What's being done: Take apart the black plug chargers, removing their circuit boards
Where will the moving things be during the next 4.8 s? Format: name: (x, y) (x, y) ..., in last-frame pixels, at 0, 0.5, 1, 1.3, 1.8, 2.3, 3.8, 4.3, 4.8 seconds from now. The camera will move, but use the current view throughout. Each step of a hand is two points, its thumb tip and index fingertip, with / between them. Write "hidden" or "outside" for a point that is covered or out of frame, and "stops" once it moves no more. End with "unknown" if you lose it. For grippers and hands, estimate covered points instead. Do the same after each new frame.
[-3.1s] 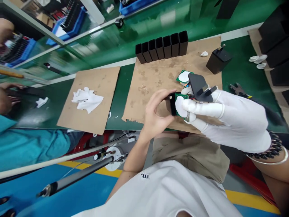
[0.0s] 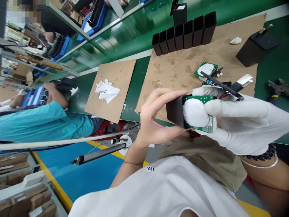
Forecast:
black charger housing: (175, 112) (177, 110) (194, 116) (197, 119) (190, 109) (189, 105) (189, 106) stops
left hand: (194, 124)/(192, 94) (195, 124)/(190, 92) (201, 142)/(198, 103) (208, 142)/(201, 107) (194, 115)/(190, 102) (176, 115)/(171, 104) (182, 102)/(189, 96) (184, 98)/(193, 101) (185, 100)/(191, 100)

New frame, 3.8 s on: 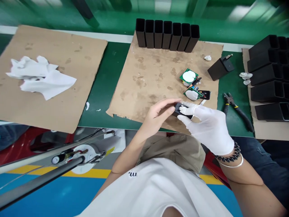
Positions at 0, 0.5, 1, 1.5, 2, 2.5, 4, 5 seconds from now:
black charger housing: (180, 110) (180, 111) (180, 111) (178, 116) (176, 115) (177, 115) (189, 115) (176, 113)
left hand: (175, 106)/(181, 101) (177, 103)/(184, 106) (178, 104)/(182, 105) (167, 99)/(168, 98) (172, 103)/(173, 102) (176, 108)/(179, 110) (166, 102)/(167, 105) (177, 108)/(178, 110)
right hand: (182, 113)/(178, 109) (178, 117)/(174, 109) (178, 113)/(178, 114) (177, 117)/(178, 120) (175, 118)/(175, 118) (177, 121)/(174, 116) (181, 119)/(178, 112) (178, 123)/(173, 113)

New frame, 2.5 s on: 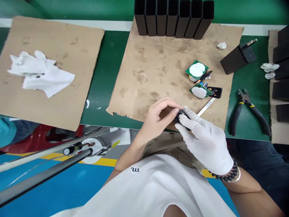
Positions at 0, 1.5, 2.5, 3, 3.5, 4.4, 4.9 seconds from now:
black charger housing: (181, 117) (194, 117) (180, 115) (181, 114) (184, 113) (198, 111) hidden
left hand: (180, 108)/(183, 111) (169, 103)/(170, 106) (181, 109)/(182, 111) (163, 103)/(163, 97) (165, 104)/(164, 96) (168, 105)/(167, 99) (172, 108)/(172, 105)
right hand: (181, 122)/(178, 116) (185, 121)/(182, 113) (181, 124)/(176, 114) (181, 117)/(179, 110) (190, 111)/(176, 113) (200, 122)/(182, 114) outside

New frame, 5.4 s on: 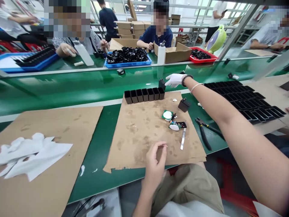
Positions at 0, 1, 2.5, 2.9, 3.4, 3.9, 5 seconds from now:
black and yellow cutting pliers: (202, 126) (202, 126) (202, 126) (218, 142) (218, 173) (212, 173) (219, 164)
left hand: (164, 146)/(166, 145) (167, 155)/(172, 157) (176, 156)/(177, 153) (193, 163)/(196, 156) (198, 160)/(201, 153) (197, 160)/(203, 160) (197, 161)/(204, 163)
right hand: (164, 86)/(168, 82) (207, 135)/(205, 130) (201, 133)/(206, 123) (218, 150)/(217, 138) (231, 192)/(210, 170) (216, 187)/(201, 169) (227, 175)/(210, 169)

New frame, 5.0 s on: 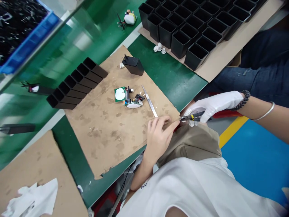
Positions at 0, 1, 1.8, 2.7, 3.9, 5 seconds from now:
black and yellow cutting pliers: (191, 118) (190, 120) (189, 121) hidden hidden (145, 90)
green circuit board with plug cap: (130, 19) (130, 19) (130, 19) (130, 19) hidden (123, 145)
black charger housing: (59, 102) (59, 102) (59, 102) (59, 102) (59, 102) (50, 107)
left hand: (171, 126)/(178, 123) (170, 126)/(176, 125) (216, 144)/(209, 133) (191, 163)/(194, 148) (112, 146)/(114, 141) (68, 106)/(51, 103)
right hand: (199, 125)/(186, 124) (191, 131)/(185, 127) (183, 129)/(194, 128) unknown

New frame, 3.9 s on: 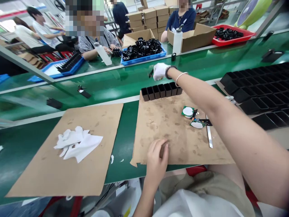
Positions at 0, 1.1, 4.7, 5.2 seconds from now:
black charger housing: (145, 95) (143, 94) (211, 149) (211, 149)
left hand: (166, 145)/(169, 143) (154, 100)/(146, 93) (222, 156)/(220, 141) (221, 155)/(220, 140)

